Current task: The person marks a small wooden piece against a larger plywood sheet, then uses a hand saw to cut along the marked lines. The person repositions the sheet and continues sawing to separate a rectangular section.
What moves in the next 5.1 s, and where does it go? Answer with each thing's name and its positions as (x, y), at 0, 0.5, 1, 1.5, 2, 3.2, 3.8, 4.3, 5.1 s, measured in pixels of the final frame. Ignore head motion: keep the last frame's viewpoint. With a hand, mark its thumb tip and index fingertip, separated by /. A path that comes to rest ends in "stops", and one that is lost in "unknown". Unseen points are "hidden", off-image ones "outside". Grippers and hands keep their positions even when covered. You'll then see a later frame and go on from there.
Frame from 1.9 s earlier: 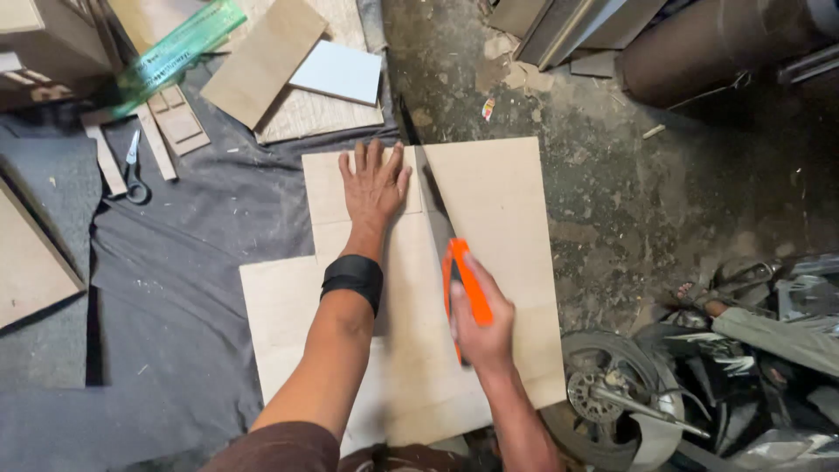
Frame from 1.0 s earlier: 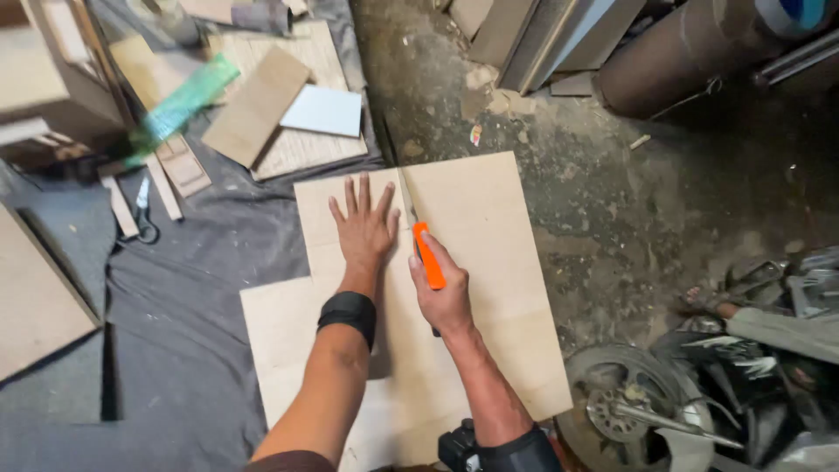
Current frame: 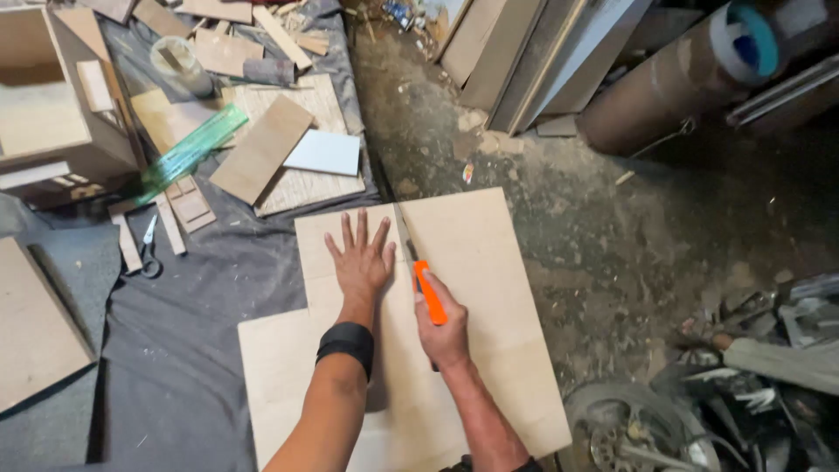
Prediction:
hand saw with orange handle: (419, 265) (430, 275) (432, 301) (437, 307) (441, 319) (437, 307) (433, 284) (439, 284) (432, 265)
right hand: (421, 298)/(427, 275) (433, 308)/(438, 285) (435, 336)/(441, 310) (441, 346)/(446, 317) (445, 363)/(452, 334) (440, 337)/(446, 311) (434, 314)/(438, 294) (441, 317)/(446, 295) (438, 277)/(441, 248)

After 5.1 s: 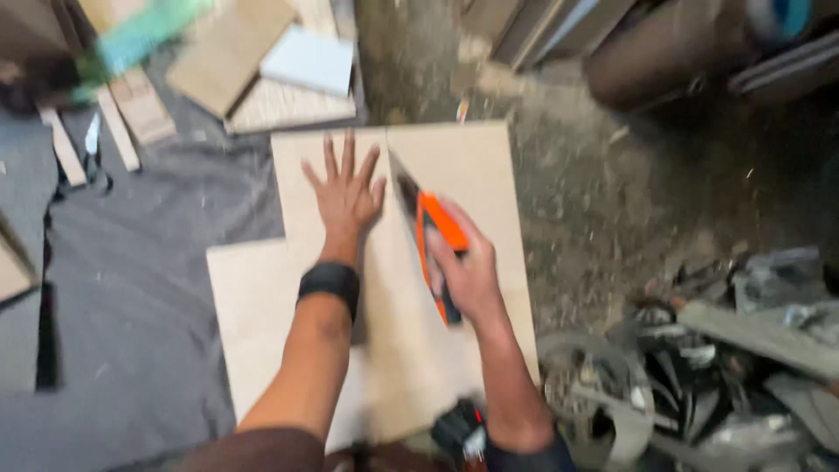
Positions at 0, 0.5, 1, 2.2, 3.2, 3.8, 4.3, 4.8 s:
hand saw with orange handle: (425, 206) (407, 167) (413, 158) (493, 196) (571, 235) (530, 224) (518, 258) (539, 290)
large notched plywood sheet: (383, 283) (383, 283) (383, 283) (383, 283) (403, 310) (407, 313) (388, 341) (353, 362)
left hand: (384, 180)/(378, 148) (382, 192)/(376, 160) (383, 172)/(376, 140) (382, 173)/(376, 140) (341, 310)/(319, 291) (377, 433)/(377, 411) (313, 469)/(315, 443) outside
right hand: (431, 220)/(437, 188) (415, 165)/(412, 169) (421, 111)/(420, 142) (565, 155)/(544, 131) (562, 235)/(568, 221) (522, 218)/(522, 198) (511, 251)/(503, 237) (538, 280)/(527, 264)

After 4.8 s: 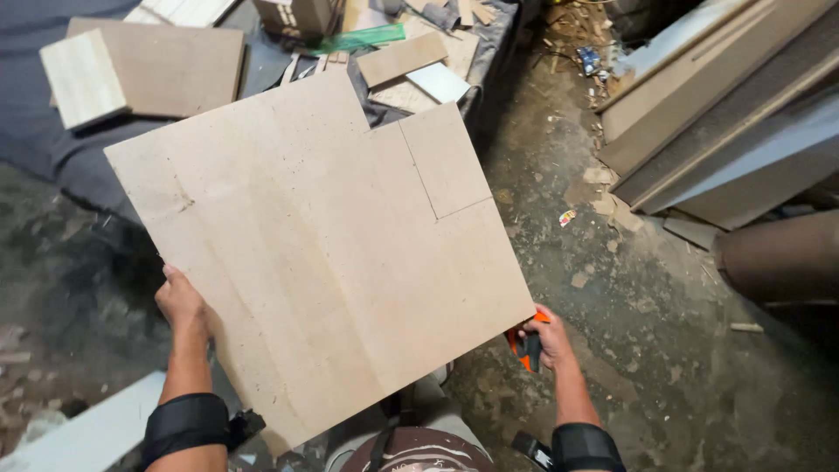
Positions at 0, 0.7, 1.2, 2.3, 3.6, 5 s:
hand saw with orange handle: (522, 336) (466, 386) (461, 379) (451, 367) (451, 229) (406, 227)
large notched plywood sheet: (328, 249) (344, 228) (342, 221) (342, 222) (326, 203) (326, 203)
left hand: (165, 264)/(190, 263) (255, 150)/(255, 174) (268, 154)/(257, 159) (264, 163)/(248, 153) (428, 183)/(431, 174) (435, 178)/(431, 178)
right hand: (525, 324)/(522, 306) (459, 371)/(458, 365) (453, 370)/(453, 362) (443, 362)/(442, 354) (434, 261)/(456, 252) (384, 257)/(410, 249)

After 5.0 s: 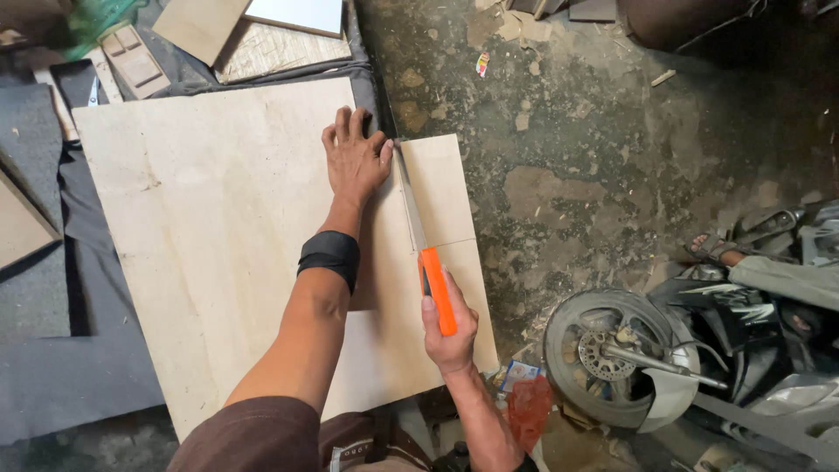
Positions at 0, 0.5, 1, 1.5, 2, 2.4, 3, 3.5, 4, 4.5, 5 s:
hand saw with orange handle: (425, 246) (429, 246) (427, 245) (422, 259) (414, 250) (413, 245) (416, 242) (417, 223) (405, 196) (401, 184) (400, 183)
left hand: (390, 146)/(381, 146) (390, 142)/(380, 144) (379, 202)/(361, 168) (377, 228)/(361, 194) (372, 221)/(356, 187) (372, 219)/(357, 185) (375, 222)/(360, 189) (377, 218)/(359, 183) (375, 223)/(358, 188) (377, 227)/(361, 193) (374, 218)/(356, 183)
right hand: (429, 298)/(445, 268) (435, 297)/(447, 267) (433, 297)/(443, 267) (426, 306)/(439, 279) (419, 297)/(432, 268) (415, 290)/(430, 264) (422, 279)/(431, 251) (419, 259)/(427, 229) (405, 230)/(415, 206) (400, 218)/(413, 188) (399, 218)/(411, 189)

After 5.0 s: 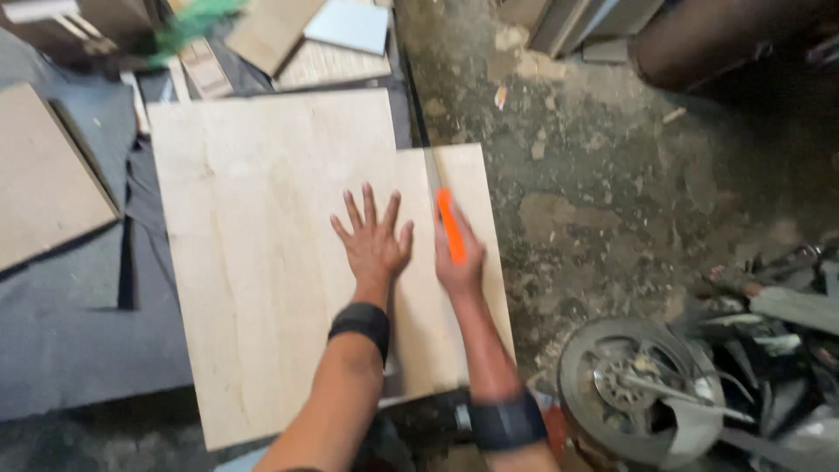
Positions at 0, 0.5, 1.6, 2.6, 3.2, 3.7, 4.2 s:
hand saw with orange handle: (443, 197) (446, 206) (450, 208) (455, 230) (462, 255) (468, 274) (463, 261)
right hand: (441, 228)/(453, 203) (445, 239)/(456, 210) (445, 229)/(457, 205) (452, 258)/(461, 232) (462, 296)/(473, 270) (473, 320)/(484, 294) (462, 303)/(474, 274)

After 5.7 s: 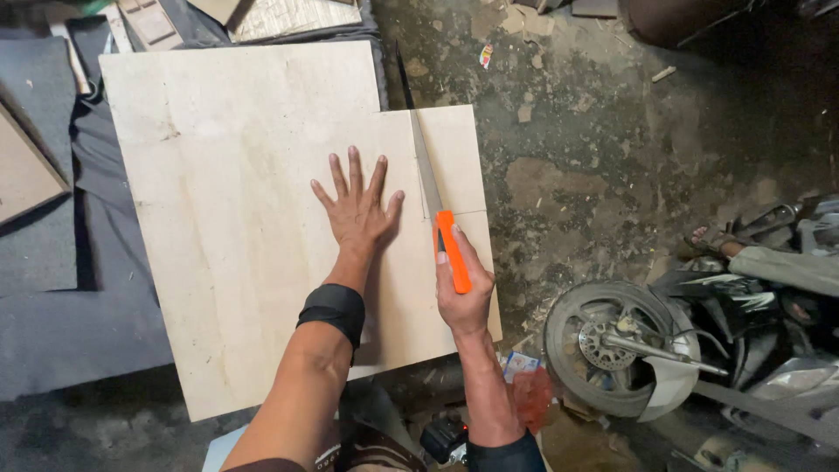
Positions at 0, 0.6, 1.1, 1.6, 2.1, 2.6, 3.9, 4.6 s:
hand saw with orange handle: (440, 211) (449, 264) (451, 268) (456, 271) (458, 273) (455, 275) (460, 259) (455, 264)
left hand: (400, 194)/(381, 158) (403, 204)/(394, 172) (404, 204)/(394, 171) (404, 210)/(395, 176) (405, 205)/(395, 171) stops
right hand: (444, 256)/(456, 229) (455, 320)/(466, 289) (457, 313)/(469, 285) (460, 331)/(472, 297) (461, 330)/(468, 298) (458, 334)/(463, 301) (463, 307)/(472, 277) (460, 308)/(468, 281)

